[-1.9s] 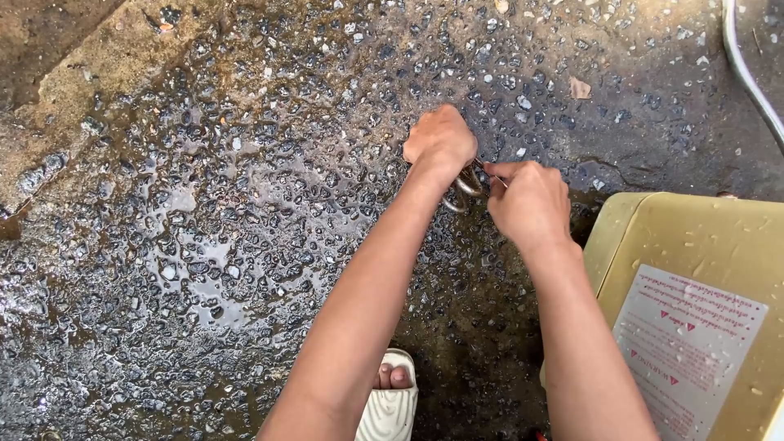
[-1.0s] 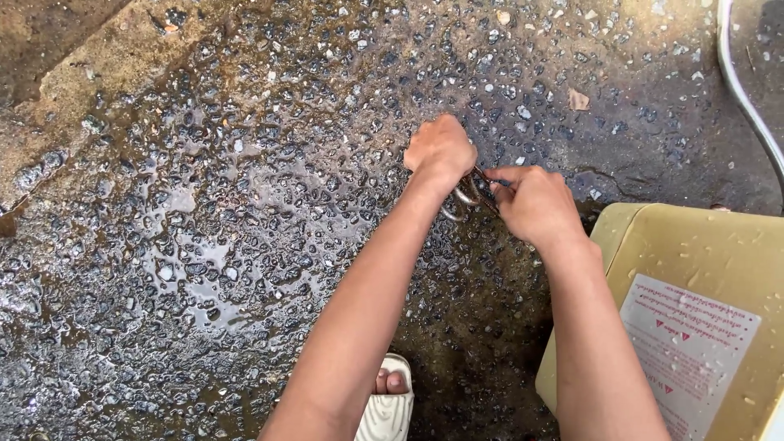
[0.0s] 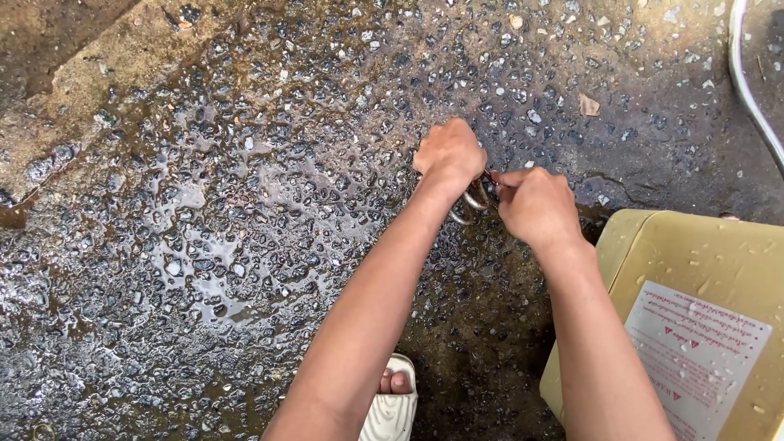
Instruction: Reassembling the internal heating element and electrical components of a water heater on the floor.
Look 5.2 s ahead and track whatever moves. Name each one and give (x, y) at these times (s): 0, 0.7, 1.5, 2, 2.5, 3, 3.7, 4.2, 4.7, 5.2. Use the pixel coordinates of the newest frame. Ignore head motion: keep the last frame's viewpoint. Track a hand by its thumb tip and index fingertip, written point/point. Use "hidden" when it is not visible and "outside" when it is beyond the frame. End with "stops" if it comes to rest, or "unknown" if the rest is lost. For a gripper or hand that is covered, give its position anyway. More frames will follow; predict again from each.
bent metal heating element: (477, 192) (477, 193) (475, 193) (478, 193) (475, 194) (472, 193) (468, 201) (458, 198) stops
thin metal screwdriver shaft: (496, 183) (505, 182) hidden hidden hidden (488, 173) (489, 174) (478, 178) stops
left hand: (466, 163)/(463, 156) (465, 161)/(472, 160) (466, 158)/(473, 159) (467, 160)/(469, 157) (469, 155)/(467, 159) (466, 152)/(473, 157) (472, 156)/(480, 161) (464, 153)/(468, 154) (467, 157)/(469, 161) (464, 158)/(467, 164)
right hand: (507, 195)/(494, 188) (504, 187)/(490, 177) (501, 185)/(492, 175) (502, 186)/(490, 175) (502, 187)/(489, 175) (498, 185)/(487, 172) (494, 180)/(484, 168) (488, 192)/(479, 179) stops

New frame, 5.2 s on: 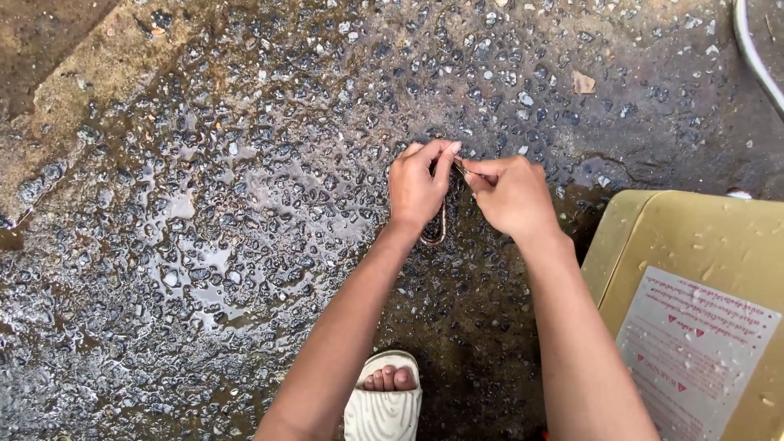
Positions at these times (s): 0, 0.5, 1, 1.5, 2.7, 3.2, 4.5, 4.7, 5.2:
bent metal heating element: (448, 192) (447, 192) (441, 195) (456, 171) (451, 179) stops
thin metal screwdriver shaft: (466, 172) (462, 169) (455, 171) (457, 217) (446, 203) (445, 204) (444, 203) (442, 197) (449, 205)
left hand: (451, 147)/(455, 154) (449, 147)/(451, 155) (446, 147)/(446, 151) (437, 147)/(432, 128) (428, 157)/(429, 141) (430, 156)/(430, 140) (426, 151)/(426, 140) stops
right hand: (478, 182)/(467, 168) (476, 182)/(468, 168) (471, 186)/(461, 166) (465, 232)/(457, 204) (456, 217)/(445, 191) (456, 218)/(444, 193) (456, 214)/(442, 191) (453, 208)/(443, 184) (454, 214)/(444, 195)

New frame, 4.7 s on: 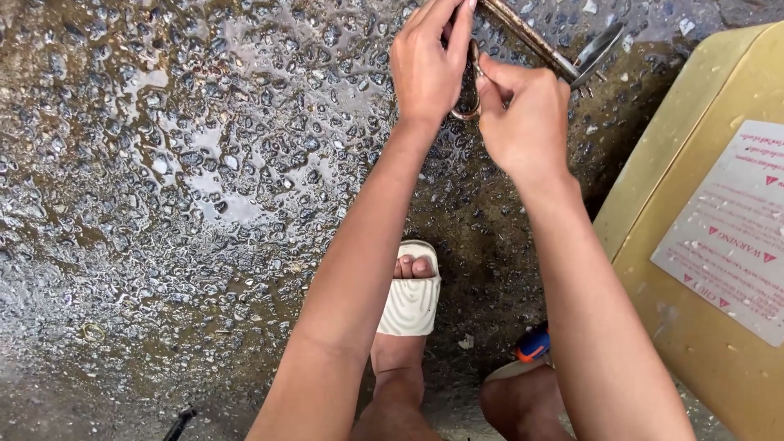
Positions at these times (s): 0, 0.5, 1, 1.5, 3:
thin metal screwdriver shaft: (481, 75) (487, 88) (488, 91) (493, 110) (500, 99)
right hand: (494, 90)/(484, 57) (491, 101)/(481, 74) (489, 103)/(480, 75) (494, 125)/(491, 96) (501, 114)/(498, 86)

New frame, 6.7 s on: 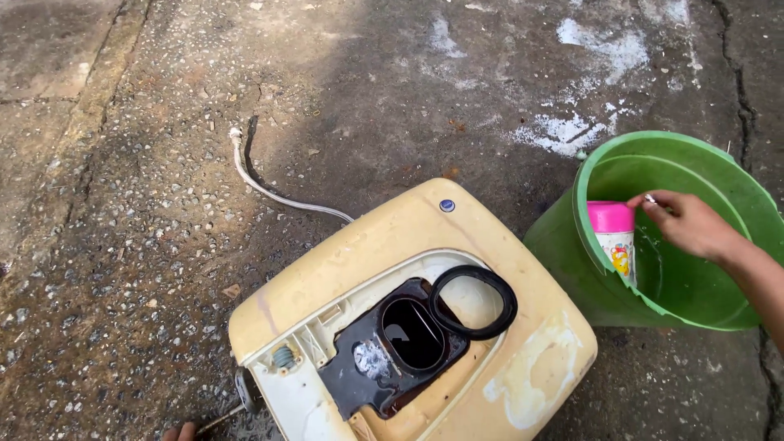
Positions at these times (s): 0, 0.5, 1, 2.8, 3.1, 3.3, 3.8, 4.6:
white pitcher with pink base: (611, 243) (611, 243) (599, 238) hidden hidden (97, 401) (199, 432) (221, 359)
right hand: (647, 202)/(634, 206) (607, 256)/(638, 251) (628, 341)/(616, 332) unknown

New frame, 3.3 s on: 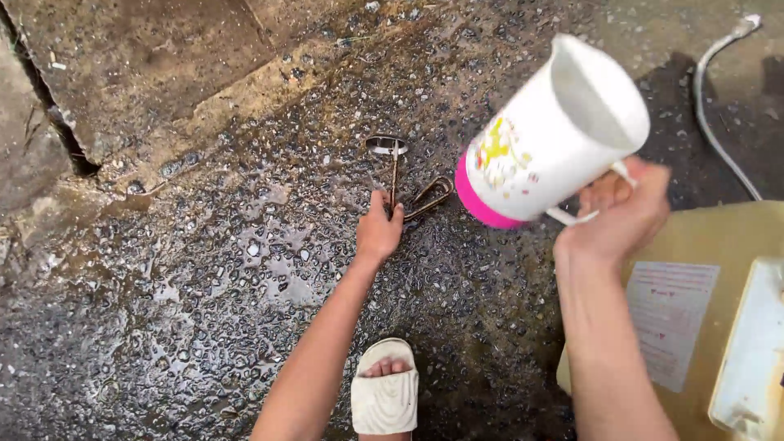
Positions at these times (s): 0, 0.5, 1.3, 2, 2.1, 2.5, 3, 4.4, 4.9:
bent metal heating element: (403, 186) (411, 177) (415, 178) (442, 206) (443, 207) (446, 229) (459, 227) stops
thin metal screwdriver shaft: hidden hidden hidden (634, 227) (635, 230) (636, 246) (493, 242) (487, 226) (510, 250)
white pitcher with pink base: (551, 135) (523, 232) (568, 196) (574, 176) stops
left hand: (397, 209)/(392, 204) (428, 190)/(430, 174) (421, 194)/(429, 179) (451, 213)/(444, 195) (452, 214)/(440, 198) (455, 216)/(441, 203) (450, 201)/(458, 192) (478, 186)/(480, 184) (479, 183)/(481, 182)
right hand: (650, 166)/(628, 169) (570, 239)/(574, 259) (638, 230)/(630, 243) (631, 214)/(620, 221) (635, 212)/(627, 211) (622, 223)/(620, 200) (492, 250)/(489, 229) (489, 233)/(488, 218) (529, 243)/(524, 244)

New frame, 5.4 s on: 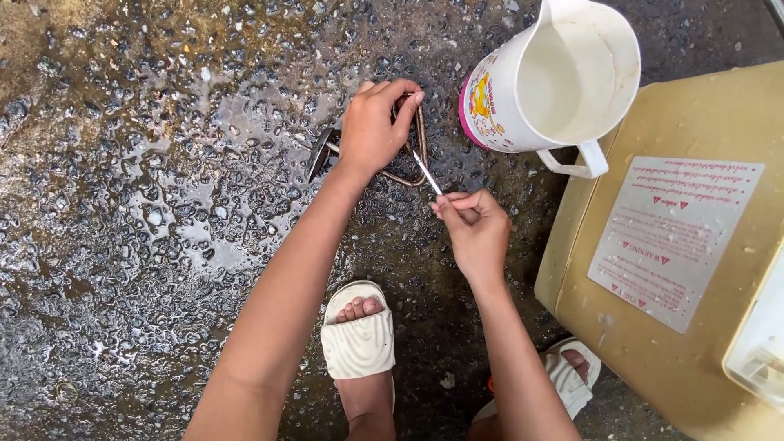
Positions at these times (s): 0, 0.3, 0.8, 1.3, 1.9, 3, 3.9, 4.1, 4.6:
thin metal screwdriver shaft: (430, 179) (430, 172) (430, 170) (426, 163) (427, 158) (429, 154) (424, 136) stops
right hand: (444, 203)/(453, 204) (427, 187)/(436, 160) (437, 185)/(429, 146) (434, 171)/(427, 142) (433, 170)/(426, 143) (430, 164)/(419, 139) (432, 156)/(423, 127) (434, 160)/(425, 133) (434, 152)/(421, 123)

